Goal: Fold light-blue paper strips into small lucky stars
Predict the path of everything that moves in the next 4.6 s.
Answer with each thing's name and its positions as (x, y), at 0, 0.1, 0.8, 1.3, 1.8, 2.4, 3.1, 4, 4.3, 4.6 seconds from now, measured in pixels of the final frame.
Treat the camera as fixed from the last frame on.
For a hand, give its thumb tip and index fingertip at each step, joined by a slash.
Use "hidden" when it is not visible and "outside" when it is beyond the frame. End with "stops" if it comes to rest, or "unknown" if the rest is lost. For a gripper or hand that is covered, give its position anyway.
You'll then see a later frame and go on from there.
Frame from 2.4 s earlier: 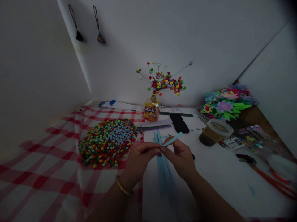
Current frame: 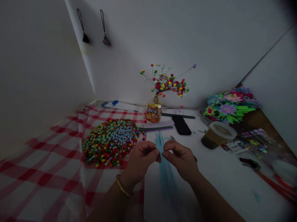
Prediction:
light-blue paper strip: (161, 150) (160, 147) (165, 147) (168, 146) (168, 144) (164, 147) (167, 153) (161, 150) stops
left hand: (161, 150)/(159, 154) (161, 150)/(161, 154) (163, 152)/(164, 153) (164, 156)/(163, 154) (165, 152)/(165, 150) (162, 151)/(162, 150) (162, 148)/(164, 155) (163, 153)/(161, 156) (165, 159)/(164, 152) (163, 157)/(162, 151)

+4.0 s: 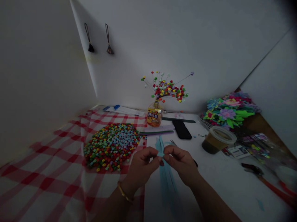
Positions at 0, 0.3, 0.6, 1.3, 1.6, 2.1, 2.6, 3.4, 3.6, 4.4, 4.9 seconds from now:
left hand: (163, 157)/(161, 160) (165, 163)/(164, 157) (163, 161)/(162, 155) (164, 161)/(162, 154) (165, 161)/(162, 154) (165, 163)/(162, 155) (160, 159)/(160, 153) (160, 157)/(162, 153) (161, 159)/(160, 153) (163, 162)/(162, 154) (164, 161)/(163, 154)
right hand: (164, 155)/(165, 158) (166, 159)/(165, 161) (168, 156)/(169, 157) (167, 160)/(170, 152) (166, 160)/(172, 151) (168, 160)/(174, 155) (170, 159)/(169, 158) (169, 160)/(166, 161) stops

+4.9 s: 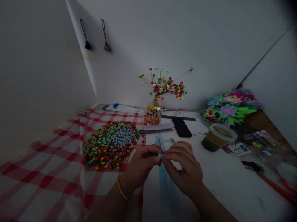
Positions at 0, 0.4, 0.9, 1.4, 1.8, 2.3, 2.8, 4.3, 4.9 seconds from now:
light-blue paper strip: (161, 156) (160, 154) (160, 158) (169, 170) (167, 169) (167, 166) (166, 152) (162, 156) (162, 155)
left hand: (161, 160)/(160, 153) (160, 159)/(158, 151) (160, 159)/(162, 156) (170, 174)/(172, 171) (167, 170)/(169, 168) (165, 168)/(168, 169) (167, 157)/(163, 153) (163, 159)/(162, 152) (163, 159)/(161, 150)
right hand: (165, 157)/(164, 160) (165, 157)/(163, 159) (167, 155)/(164, 148) (169, 150)/(167, 156) (167, 158)/(168, 162) (167, 166)/(165, 165) (165, 150)/(168, 157) (169, 157)/(162, 159) (166, 155)/(167, 159)

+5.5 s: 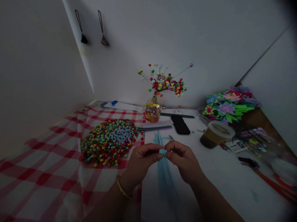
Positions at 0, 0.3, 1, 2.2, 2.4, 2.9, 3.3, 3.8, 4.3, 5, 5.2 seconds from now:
light-blue paper strip: (163, 152) (163, 151) (164, 154) (160, 147) (159, 147) (159, 147) (161, 149) (164, 153) (159, 155) (162, 153) (162, 153)
left hand: (163, 156)/(161, 148) (163, 156)/(161, 147) (165, 159)/(164, 151) (160, 151)/(160, 144) (160, 150)/(159, 144) (161, 152)/(158, 145) (161, 153)/(161, 147) (163, 158)/(163, 150) (159, 151)/(158, 153) (158, 151)/(159, 153) (161, 153)/(160, 157)
right hand: (165, 152)/(168, 155) (165, 151)/(166, 152) (166, 155)/(169, 158) (164, 151)/(159, 148) (164, 150)/(159, 147) (164, 150)/(160, 150) (163, 151)/(162, 150) (165, 154)/(169, 157) (162, 156)/(162, 146) (164, 155)/(162, 151) (163, 156)/(161, 153)

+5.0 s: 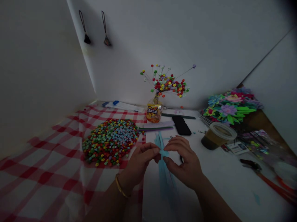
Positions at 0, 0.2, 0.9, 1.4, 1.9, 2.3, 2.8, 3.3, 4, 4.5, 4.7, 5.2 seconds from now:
left hand: (160, 152)/(161, 153) (163, 154)/(162, 157) (161, 150)/(161, 151) (164, 153)/(162, 151) (164, 154)/(163, 150) (163, 154)/(163, 152) (165, 154)/(162, 153) (164, 155)/(163, 152) (163, 156)/(163, 151) (164, 157)/(163, 151) (166, 158)/(164, 152) (166, 159)/(164, 153)
right hand: (166, 156)/(164, 152) (165, 156)/(163, 153) (163, 153)/(163, 151) (166, 150)/(168, 153) (167, 149)/(168, 152) (167, 151)/(168, 155) (168, 152)/(167, 153) (170, 153)/(168, 157) (167, 156)/(165, 155) (168, 155)/(169, 157) stops

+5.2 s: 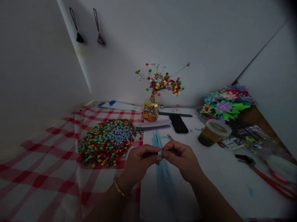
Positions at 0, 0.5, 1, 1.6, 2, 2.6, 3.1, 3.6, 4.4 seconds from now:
left hand: (162, 158)/(160, 151) (160, 157)/(157, 148) (160, 159)/(157, 151) (159, 160)/(157, 153) (163, 163)/(162, 154) (160, 163)/(157, 153) (160, 164)/(158, 154) (162, 164)/(160, 155) (159, 156)/(162, 158)
right hand: (162, 152)/(164, 154) (162, 155)/(156, 153) (161, 155)/(162, 156) (162, 158)/(161, 157) (160, 157)/(163, 158) (160, 160)/(162, 159) (160, 162)/(163, 161) (161, 160)/(163, 161) (166, 156)/(168, 159)

